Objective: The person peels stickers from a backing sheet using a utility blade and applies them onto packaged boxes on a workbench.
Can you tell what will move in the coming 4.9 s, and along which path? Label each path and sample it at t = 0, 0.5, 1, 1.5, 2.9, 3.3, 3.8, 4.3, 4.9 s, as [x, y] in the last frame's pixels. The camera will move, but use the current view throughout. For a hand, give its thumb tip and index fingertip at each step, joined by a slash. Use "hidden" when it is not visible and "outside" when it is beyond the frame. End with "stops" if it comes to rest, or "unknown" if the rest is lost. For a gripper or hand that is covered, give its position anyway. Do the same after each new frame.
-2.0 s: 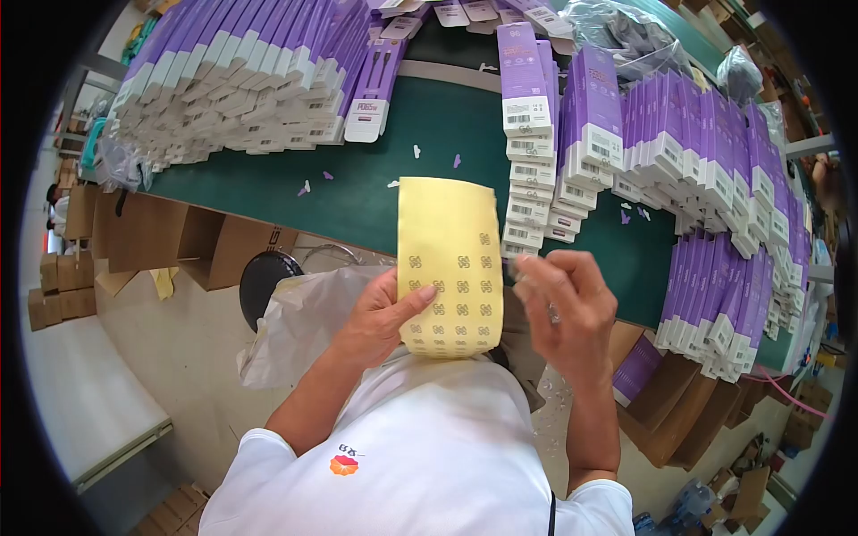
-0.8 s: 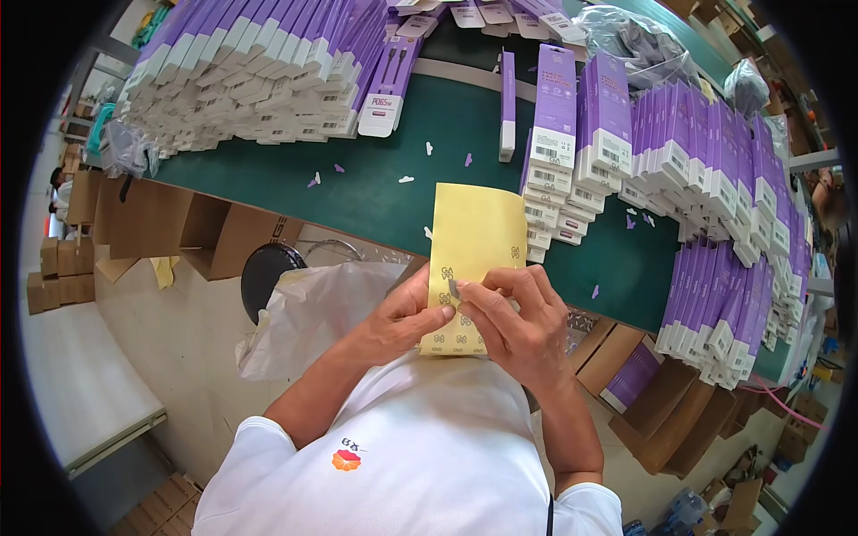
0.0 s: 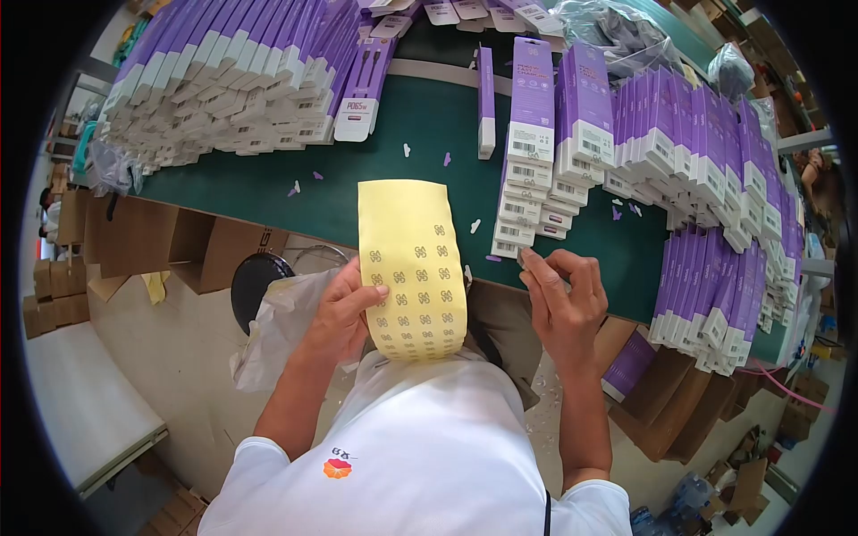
yellow sticker backing sheet: [412, 268] [451, 269] [460, 265] [419, 267] [443, 267] [440, 269] [414, 265] [413, 271] [432, 267]
utility blade: [524, 257] [445, 295] [445, 286] [531, 263] [470, 280] [468, 280] [511, 276] [518, 267] [482, 303]
left hand: [383, 290]/[393, 249] [430, 307]/[441, 255] [441, 309]/[451, 257] [393, 287]/[402, 247] [418, 294]/[436, 263] [421, 299]/[439, 270] [389, 282]/[399, 248] [388, 285]/[399, 247] [403, 291]/[418, 255]
right hand: [526, 273]/[530, 251] [455, 315]/[460, 294] [463, 307]/[449, 280] [528, 277]/[529, 255] [479, 297]/[477, 276] [476, 294]/[473, 265] [512, 300]/[512, 277] [518, 289]/[518, 264] [490, 320]/[489, 301]

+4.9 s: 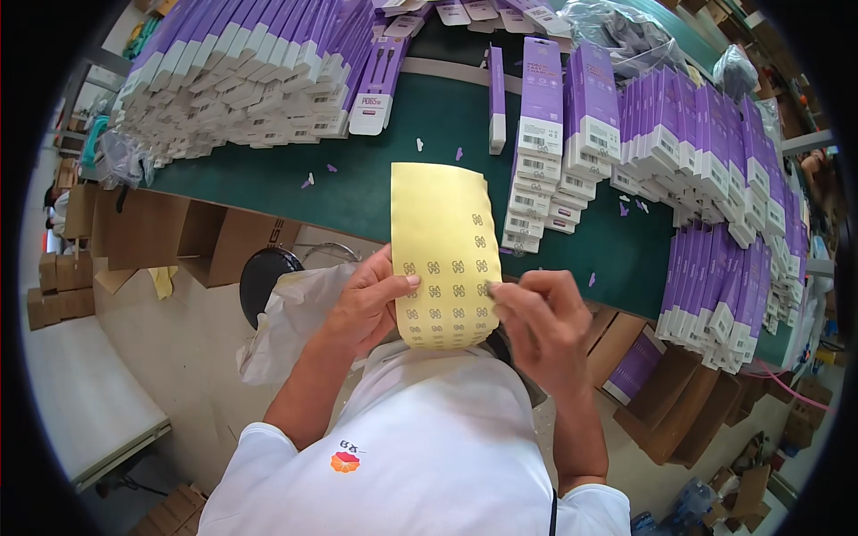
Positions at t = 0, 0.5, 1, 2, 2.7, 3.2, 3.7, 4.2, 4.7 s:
yellow sticker backing sheet: [444, 256] [451, 259] [437, 257] [426, 245] [428, 240] [415, 235] [417, 231] [389, 197] [403, 180]
utility blade: [493, 289] [477, 283] [554, 253] [594, 217] [596, 241] [588, 216] [605, 195] [531, 214] [452, 206]
left hand: [415, 278]/[430, 244] [429, 281]/[444, 247] [414, 275]/[424, 238] [397, 262]/[410, 224] [400, 261]/[413, 222] [387, 252]/[400, 216] [389, 251]/[402, 216] [357, 217]/[367, 168] [386, 210]/[387, 179]
right hand: [500, 307]/[500, 287] [484, 302]/[483, 278] [556, 282]/[559, 255] [589, 226]/[593, 200] [574, 241]/[594, 206] [584, 203]/[586, 191] [599, 175]/[601, 169] [501, 189]/[523, 155] [426, 198]/[443, 189]

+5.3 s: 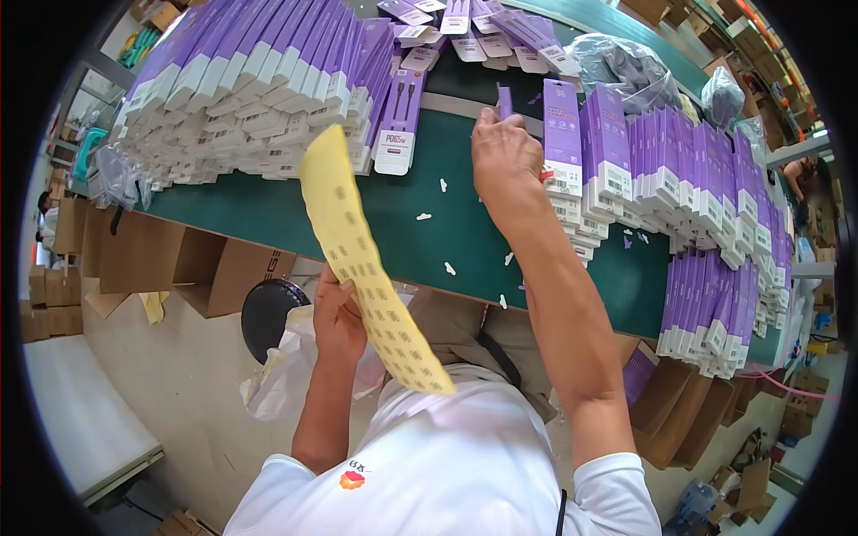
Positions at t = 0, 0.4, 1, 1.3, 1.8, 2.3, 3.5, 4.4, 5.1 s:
yellow sticker backing sheet: [357, 261] [372, 247] [374, 300] [366, 331] [362, 334] [368, 333] [336, 271] [332, 278] [340, 272]
utility blade: [487, 222] [484, 204] [462, 144] [398, 107] [416, 88] [432, 71] [418, 186] [472, 131] [541, 101]
purple and white packaged box: [505, 110] [442, 182] [346, 214] [333, 250] [327, 260] [332, 264] [371, 200] [351, 204] [364, 201]
flat purple and white cartons: [399, 122] [399, 122] [399, 122] [395, 129] [412, 124] [403, 129] [508, 48] stops
left hand: [346, 278]/[350, 252] [354, 264]/[369, 229] [324, 299]/[349, 262] [318, 335]/[339, 297] [318, 344]/[334, 305] [324, 345]/[341, 309] [322, 238]/[344, 218] [313, 259]/[332, 228] [317, 253]/[341, 223]
right hand: [495, 161]/[500, 122] [449, 211]/[459, 190] [438, 141]/[445, 134] [384, 116]/[395, 96] [396, 78]/[442, 74] [401, 87]/[432, 76] [415, 185]/[424, 171] [495, 140]/[493, 127] [590, 122]/[551, 119]

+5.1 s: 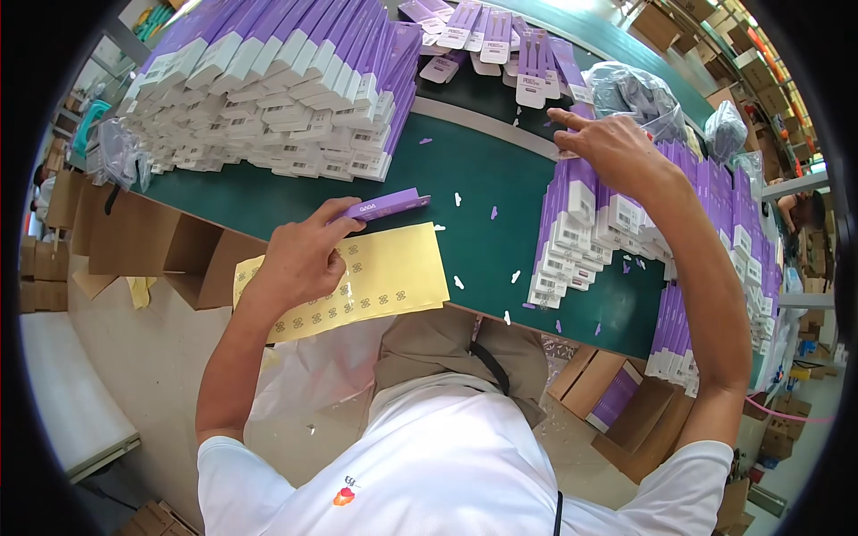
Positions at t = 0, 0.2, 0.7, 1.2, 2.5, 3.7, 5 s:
yellow sticker backing sheet: [351, 279] [350, 281] [336, 285] [343, 352] [368, 290] [371, 289] [382, 280]
utility blade: [563, 127] [573, 118] [507, 153] [491, 159] [479, 111] [452, 189] [425, 196]
purple and white packaged box: [378, 208] [378, 207] [365, 211] [365, 211] [362, 213] [360, 210] [352, 201]
purple and white packaged box: [581, 163] [563, 145] [481, 129] [459, 140] [445, 139] [457, 176] [458, 179]
left hand: [329, 257]/[356, 229] [329, 256]/[356, 228] [328, 267]/[352, 239] [370, 311]/[381, 272] [361, 234]/[362, 194] [362, 234]/[359, 190] [357, 216]/[353, 182]
right hand: [607, 153]/[571, 146] [589, 116]/[579, 110] [483, 137]/[494, 140] [472, 141]/[478, 146] [467, 115]/[481, 130] [452, 196]/[437, 170] [429, 200]/[411, 176]

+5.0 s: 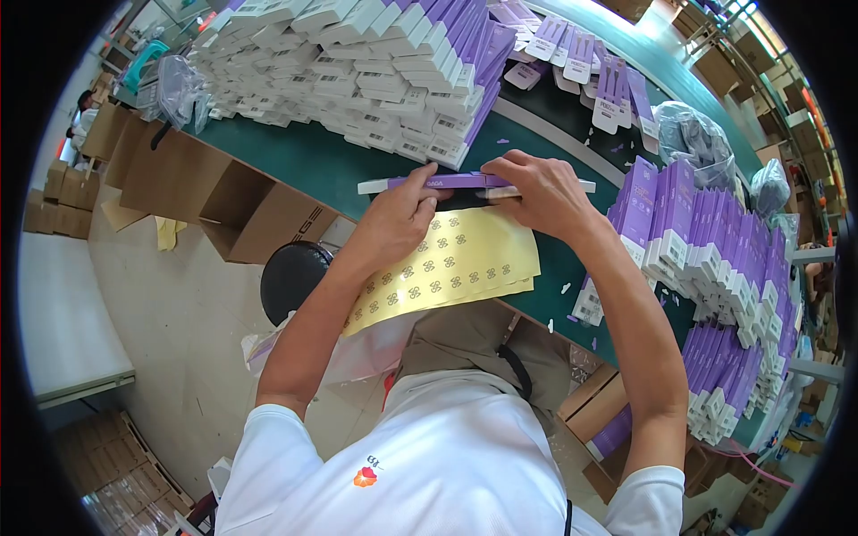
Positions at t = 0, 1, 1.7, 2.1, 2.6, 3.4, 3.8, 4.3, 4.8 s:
yellow sticker backing sheet: [442, 265] [448, 333] [524, 265] [525, 281] [504, 275] [483, 278] [470, 273] [494, 275] [490, 280]
utility blade: [500, 193] [490, 153] [577, 277] [616, 308] [619, 307] [606, 278] [639, 340] [613, 328] [607, 328]
purple and white packaged box: [429, 182] [447, 196] stops
purple and white packaged box: [534, 184] [510, 121] stops
left hand: [432, 198]/[432, 164] [453, 263]/[452, 249] [482, 251]/[489, 256] [504, 283]/[514, 270] [487, 260]/[505, 257] [460, 273]/[477, 258] [443, 269]/[459, 255] [468, 272]/[484, 258] [466, 273]/[481, 261]
right hand: [503, 197]/[490, 172] [509, 154]/[477, 142] [539, 280]/[563, 249] [609, 293]/[626, 276] [599, 298]/[649, 267] [597, 270]/[641, 262] [631, 318]/[650, 307] [610, 317]/[619, 307] [603, 319]/[613, 317]

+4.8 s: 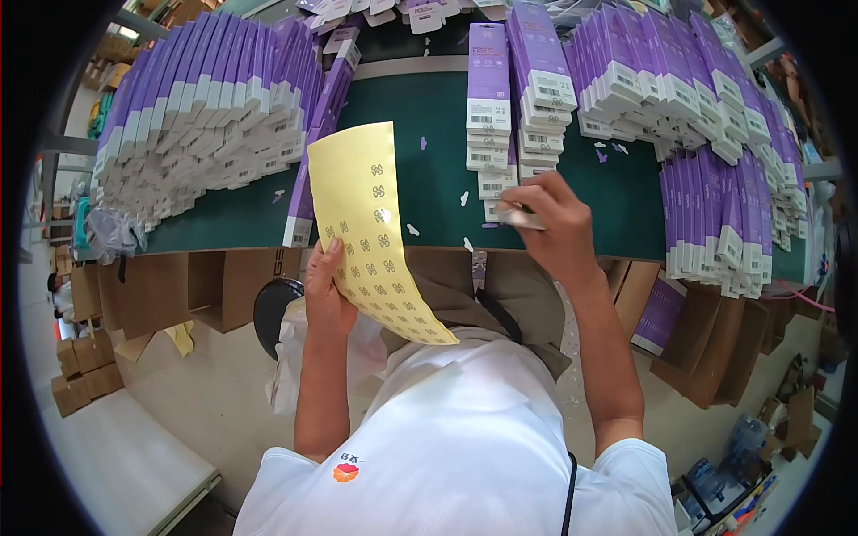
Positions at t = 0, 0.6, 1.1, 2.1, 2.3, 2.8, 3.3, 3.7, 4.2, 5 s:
yellow sticker backing sheet: [365, 234] [366, 240] [371, 238] [373, 243] [369, 244] [379, 241] [381, 252] [388, 261] [400, 238] [460, 230]
utility blade: [520, 217] [516, 192] [551, 170] [554, 123] [537, 113] [599, 168] [582, 197] [605, 179] [538, 138] [523, 251]
small bunch of purple and white boxes: [543, 56] [543, 56] [543, 56] [543, 56] [540, 55] [590, 95] [585, 122] [579, 139] [576, 114] [576, 114]
left hand: [333, 242]/[348, 223] [334, 244]/[349, 225] [335, 242]/[350, 224] [340, 243]/[354, 224] [337, 246]/[351, 225] [345, 244]/[359, 224] [344, 254]/[358, 232] [351, 261]/[365, 238] [359, 253]/[369, 222] [437, 246]/[466, 226]
right hand: [512, 209]/[516, 202] [499, 191]/[509, 182] [530, 146]/[547, 130] [522, 110]/[563, 74] [518, 107]/[546, 70] [583, 148]/[608, 121] [572, 191]/[592, 154] [590, 175]/[591, 160] [514, 144]/[538, 102] [497, 238]/[519, 183]

